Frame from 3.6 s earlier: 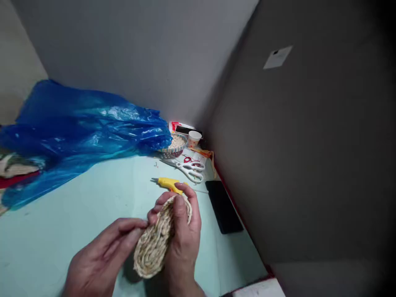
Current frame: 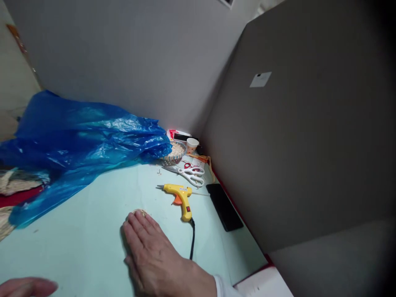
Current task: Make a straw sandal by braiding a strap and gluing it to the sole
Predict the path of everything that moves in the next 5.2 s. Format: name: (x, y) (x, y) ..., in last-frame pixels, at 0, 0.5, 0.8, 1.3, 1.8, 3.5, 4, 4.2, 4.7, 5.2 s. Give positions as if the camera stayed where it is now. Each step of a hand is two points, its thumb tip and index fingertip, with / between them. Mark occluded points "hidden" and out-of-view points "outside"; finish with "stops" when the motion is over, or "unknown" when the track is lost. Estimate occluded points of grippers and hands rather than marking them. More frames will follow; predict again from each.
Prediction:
oval woven straw sole: hidden (147, 220) (131, 243) (128, 199) (155, 159) (151, 163) (151, 156) (153, 157) (155, 164) (157, 161)
right hand: (124, 269)/(123, 225) (162, 207)/(155, 189) (153, 227)/(147, 200) (176, 182)/(168, 199) (177, 154)/(173, 157) (174, 156)/(169, 161) (193, 150)/(193, 164) (173, 158)/(171, 174) (164, 172)/(166, 179) (165, 166)/(163, 170)

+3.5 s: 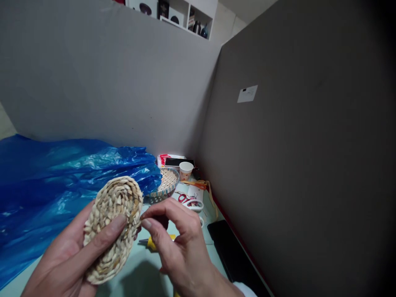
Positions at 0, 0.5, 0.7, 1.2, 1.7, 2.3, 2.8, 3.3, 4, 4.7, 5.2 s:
oval woven straw sole: (114, 229) (109, 223) (109, 227) (112, 240) (117, 233) (120, 232) (124, 221) (143, 230) (147, 242) (145, 237) (126, 228)
left hand: (130, 213)/(117, 189) (130, 209)/(112, 180) (130, 207)/(119, 179) (135, 227)/(116, 195) (137, 218)/(122, 191) (140, 218)/(127, 194) (131, 207)/(133, 189) (158, 230)/(150, 197) (168, 238)/(161, 221) (167, 242)/(158, 223) unknown
right hand: (144, 218)/(137, 229) (176, 199)/(177, 222) (142, 224)/(141, 250) (128, 251)/(132, 262) (126, 244)/(131, 239) (113, 267)/(127, 241) (160, 212)/(162, 238) (151, 219)/(156, 224) (163, 214)/(167, 223) (196, 189)/(193, 186) (237, 187)/(225, 200)

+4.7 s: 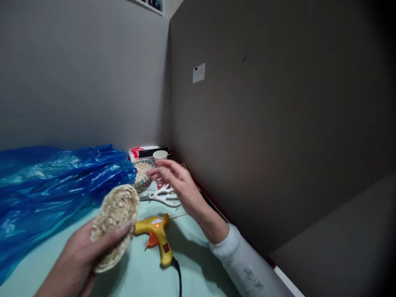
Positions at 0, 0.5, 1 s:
oval woven straw sole: (115, 226) (89, 223) (54, 219)
right hand: (158, 171)/(157, 170) (200, 161)/(192, 175) (167, 204)/(163, 193)

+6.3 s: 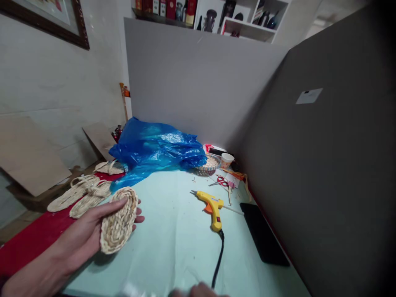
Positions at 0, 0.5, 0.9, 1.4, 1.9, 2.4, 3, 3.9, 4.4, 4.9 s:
oval woven straw sole: hidden hidden (168, 202) (170, 212) (172, 214) (174, 221) (174, 225) (169, 211) stops
large white-handled scissors: hidden (225, 214) (228, 187) stops

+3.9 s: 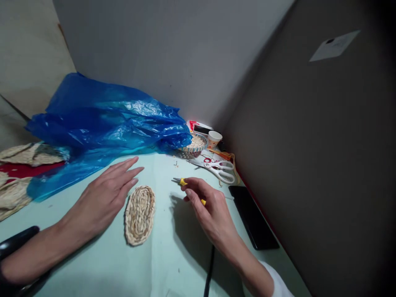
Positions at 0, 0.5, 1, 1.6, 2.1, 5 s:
oval woven straw sole: (140, 215) (140, 215) (139, 217) (142, 204) (143, 208) (173, 210)
left hand: (142, 181)/(148, 173) (147, 203)/(158, 186) (139, 188)/(142, 180) (139, 188)/(141, 190) (140, 190)/(143, 182) (169, 233)/(161, 237)
right hand: (187, 190)/(181, 186) (127, 286)/(132, 226) (149, 243)/(136, 224) (140, 230)/(151, 177) (138, 237)/(152, 191) (136, 260)/(154, 201)

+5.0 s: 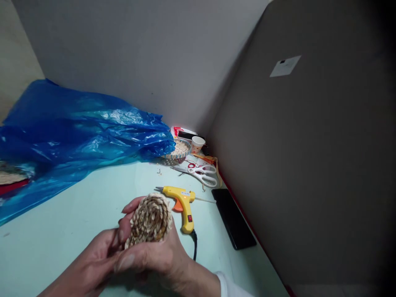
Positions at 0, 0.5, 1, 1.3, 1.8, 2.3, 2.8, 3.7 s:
oval woven straw sole: (149, 223) (153, 225) (137, 208) (133, 218) (129, 223) (120, 228) (118, 231) (113, 234)
right hand: (99, 284)/(128, 216) (98, 286)/(127, 231) (141, 215)/(137, 193) (138, 208)/(138, 213) (142, 203)/(138, 216) (129, 221)/(136, 221) (125, 229)/(137, 225) (148, 206)/(147, 213)

